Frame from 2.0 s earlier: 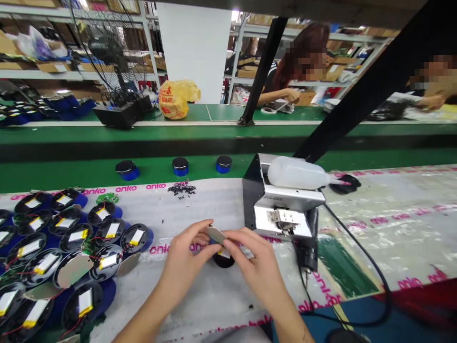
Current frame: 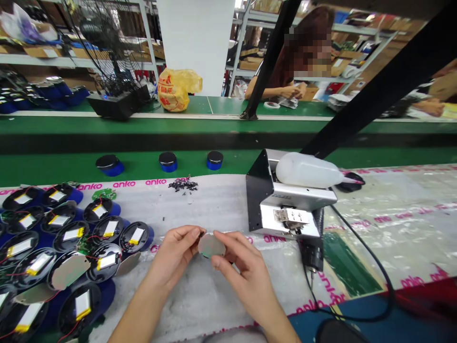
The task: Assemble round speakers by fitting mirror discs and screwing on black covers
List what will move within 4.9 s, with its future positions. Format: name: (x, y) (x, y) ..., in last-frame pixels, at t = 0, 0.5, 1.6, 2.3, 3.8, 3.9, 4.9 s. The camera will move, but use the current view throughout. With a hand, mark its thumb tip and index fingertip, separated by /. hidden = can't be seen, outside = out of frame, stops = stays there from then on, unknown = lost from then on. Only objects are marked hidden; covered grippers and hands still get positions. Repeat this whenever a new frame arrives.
round mirror disc: (211, 246) (215, 247) (231, 244) (236, 254) (225, 249) (225, 250) (221, 252)
left hand: (204, 229)/(206, 234) (207, 231)/(209, 235) (215, 250)/(207, 219) (232, 268)/(226, 232) (221, 242)/(225, 232) (222, 242)/(225, 232) (220, 239)/(212, 234)
right hand: (215, 257)/(210, 235) (218, 257)/(214, 235) (230, 251)/(224, 230) (232, 265)/(232, 246) (232, 258)/(215, 248) (234, 258)/(216, 249) (350, 246)/(323, 227)

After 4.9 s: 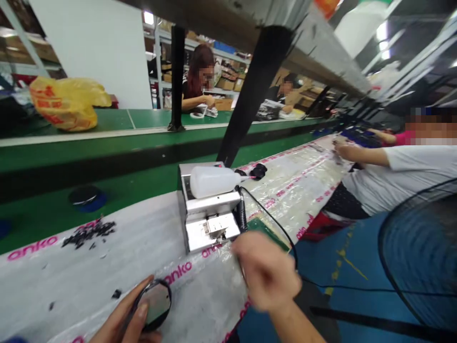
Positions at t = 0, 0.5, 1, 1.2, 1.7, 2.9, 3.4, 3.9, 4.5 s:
round blue speaker body: (152, 305) (153, 305) (154, 305) (152, 306) (151, 310) (151, 318) (153, 312) (152, 308) (162, 288)
round black cover: hidden hidden (250, 270) (193, 295) (185, 300) (156, 312) (157, 305) (157, 305) (166, 285)
black electric screwdriver: (241, 215) (241, 215) (241, 215) (241, 215) (241, 215) (241, 215) (241, 215) (241, 215) (297, 234)
right hand: (245, 249)/(225, 240) (243, 178)/(244, 170) (256, 285)/(247, 286) (205, 322)/(184, 314) (184, 322)/(177, 292) (163, 328)/(138, 299) unknown

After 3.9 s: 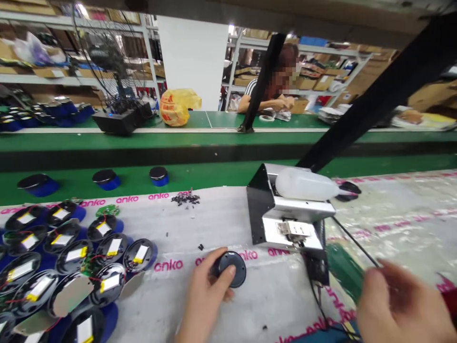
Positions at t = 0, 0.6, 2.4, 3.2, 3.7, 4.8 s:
round blue speaker body: (227, 270) (242, 258) (244, 255) (239, 252) (247, 254) (241, 252)
round black cover: (231, 270) (247, 257) (249, 254) stops
black electric screwdriver: (318, 257) (448, 274) (395, 229) (330, 219) (353, 229) (333, 212)
left hand: (233, 264)/(227, 251) (246, 254)/(239, 244) (258, 283)/(255, 244) (255, 279)/(256, 249) (247, 270)/(255, 245) (250, 279)/(254, 246)
right hand: (364, 269)/(370, 254) outside/(403, 261) (453, 254)/(366, 213) (319, 258)/(269, 220) (394, 284)/(309, 216) (312, 262)/(274, 213)

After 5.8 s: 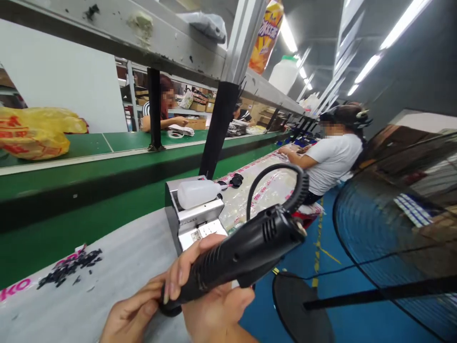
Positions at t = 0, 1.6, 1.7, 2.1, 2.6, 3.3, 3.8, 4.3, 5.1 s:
round blue speaker body: (169, 305) outside outside outside stops
round blue speaker body: outside outside outside outside (161, 320) (150, 333) (150, 333) (150, 333) (153, 314)
round mirror disc: hidden hidden hidden hidden hidden (145, 311) (143, 317) (141, 317) (165, 314)
round black cover: (170, 307) outside outside outside stops
black electric screwdriver: (239, 255) hidden hidden hidden (230, 245) stops
left hand: (156, 302)/(167, 280) (11, 240)/outside (6, 243)/outside outside (152, 342)/(170, 289) (90, 281)/(101, 275) (126, 314)/(129, 308) (132, 318)/(134, 310) (164, 336)/(169, 286)

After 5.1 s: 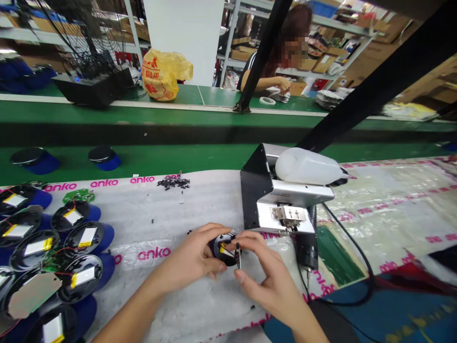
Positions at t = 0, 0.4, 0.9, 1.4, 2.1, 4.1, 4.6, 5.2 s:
round blue speaker body: (225, 249) (230, 250) (227, 248) (224, 249) (229, 249) (235, 251) (227, 257) (225, 254)
round mirror disc: (239, 257) (243, 259) (241, 253) (229, 251) (232, 249) (233, 249) (229, 254) (228, 254)
round black cover: hidden hidden hidden hidden hidden (394, 198) (317, 300) (251, 265)
left hand: (228, 268)/(238, 236) (233, 244)/(235, 233) (232, 248)/(237, 237) (227, 256)/(233, 229) (231, 246)/(232, 230) (245, 248)/(233, 235) (238, 255)/(229, 240) (235, 256)/(230, 244)
right hand: (237, 266)/(234, 244) (239, 269)/(238, 247) (243, 262)/(234, 237) (233, 261)/(223, 250) (238, 256)/(223, 244) (387, 206)/(396, 194) (340, 300)/(309, 259) (244, 278)/(252, 246)

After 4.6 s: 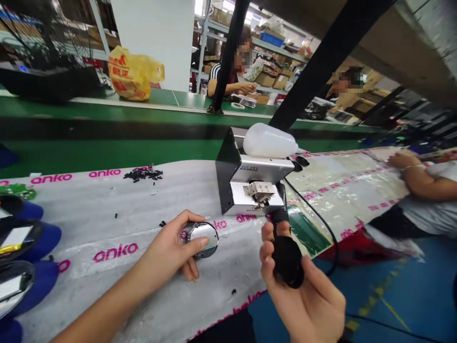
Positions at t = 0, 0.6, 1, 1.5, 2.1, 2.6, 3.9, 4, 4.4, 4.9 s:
round blue speaker body: (201, 239) (200, 240) (200, 238) (197, 237) (191, 240) (202, 239) (204, 236) stops
round black cover: (288, 261) (225, 242) (224, 240) (207, 240) (198, 238) (205, 239) (208, 237) stops
black electric screwdriver: (281, 214) (281, 214) (281, 214) (281, 214) (281, 214) (280, 221) (291, 191) (285, 195) (290, 209) (296, 227)
left hand: (212, 235)/(204, 225) (210, 239)/(205, 229) (209, 236)/(205, 229) (202, 231)/(207, 228) (201, 256)/(208, 226) (212, 230)/(206, 226) (215, 231)/(214, 224) stops
right hand: (306, 254)/(277, 224) (220, 260)/(224, 220) (217, 258)/(221, 219) (208, 258)/(200, 218) (200, 249)/(190, 223) (282, 199)/(289, 200) (288, 162)/(263, 162) (288, 171)/(265, 175) unknown

